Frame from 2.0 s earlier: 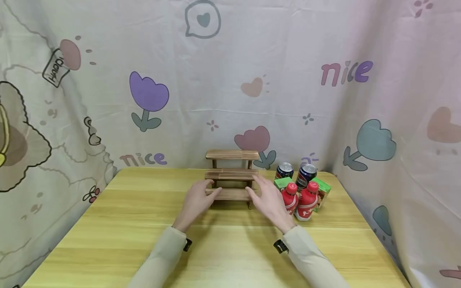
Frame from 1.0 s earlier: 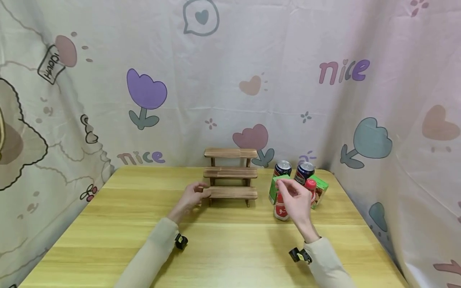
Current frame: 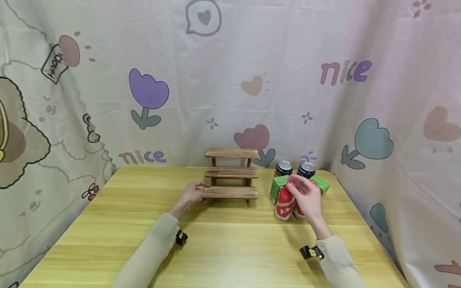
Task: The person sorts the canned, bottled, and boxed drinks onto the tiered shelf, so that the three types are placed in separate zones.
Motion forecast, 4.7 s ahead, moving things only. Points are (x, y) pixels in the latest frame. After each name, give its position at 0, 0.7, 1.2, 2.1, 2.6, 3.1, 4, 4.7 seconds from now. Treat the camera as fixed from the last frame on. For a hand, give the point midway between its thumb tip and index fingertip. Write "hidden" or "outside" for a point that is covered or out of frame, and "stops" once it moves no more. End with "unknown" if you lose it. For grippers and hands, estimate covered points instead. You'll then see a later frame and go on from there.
red and white drink bottle: (286, 202) (282, 202) (280, 203) (279, 204) (275, 201) (270, 194) (254, 180) (244, 173)
right hand: (286, 181) (280, 189) (276, 198) (275, 197) (274, 194) (270, 186) (251, 172) (240, 164)

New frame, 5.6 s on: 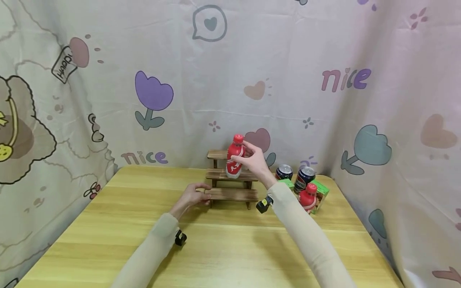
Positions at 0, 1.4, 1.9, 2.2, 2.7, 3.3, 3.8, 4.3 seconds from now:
red and white drink bottle: (236, 157) (230, 139) (227, 137) stops
right hand: (232, 147) (226, 129) (222, 126) (222, 126) (222, 126) (224, 128) (232, 134) (237, 149)

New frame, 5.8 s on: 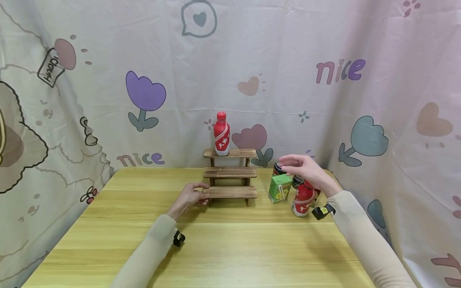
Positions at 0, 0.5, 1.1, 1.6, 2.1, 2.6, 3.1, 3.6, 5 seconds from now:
red and white drink bottle: (303, 199) (303, 199) (303, 199) (302, 200) (301, 200) (298, 199) (295, 195) (292, 189) (268, 171)
right hand: (277, 165) (291, 166) (301, 177) (303, 191) (302, 194) (300, 193) (297, 189) (294, 181) (269, 159)

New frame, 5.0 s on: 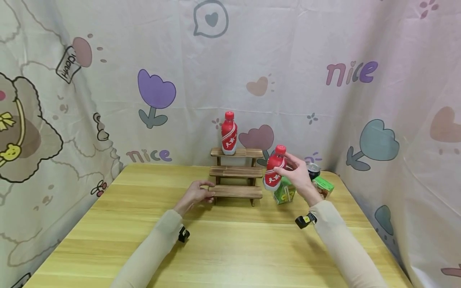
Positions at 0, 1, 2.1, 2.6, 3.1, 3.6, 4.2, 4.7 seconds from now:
red and white drink bottle: (275, 168) (262, 154) (254, 139) (251, 136) (248, 134) stops
right hand: (275, 160) (261, 145) (252, 128) (248, 126) (244, 124) stops

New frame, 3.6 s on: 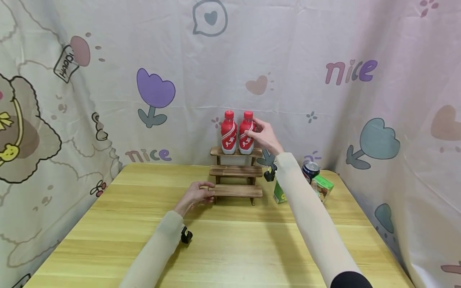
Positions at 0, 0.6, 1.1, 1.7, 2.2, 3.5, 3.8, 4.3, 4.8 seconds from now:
right hand: (243, 123) (242, 124) (242, 124) (249, 126) (257, 136) (279, 165) (285, 169) (285, 177) (285, 185)

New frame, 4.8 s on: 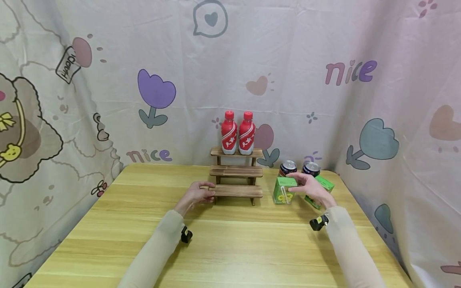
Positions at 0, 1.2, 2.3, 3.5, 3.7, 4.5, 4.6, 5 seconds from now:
green and yellow drink carton with straw: (284, 190) (280, 190) (274, 180) (254, 170) (250, 169) (240, 164) (239, 163) (234, 160)
right hand: (285, 185) (281, 185) (277, 172) (257, 161) (253, 160) (240, 155) (238, 155) (233, 153)

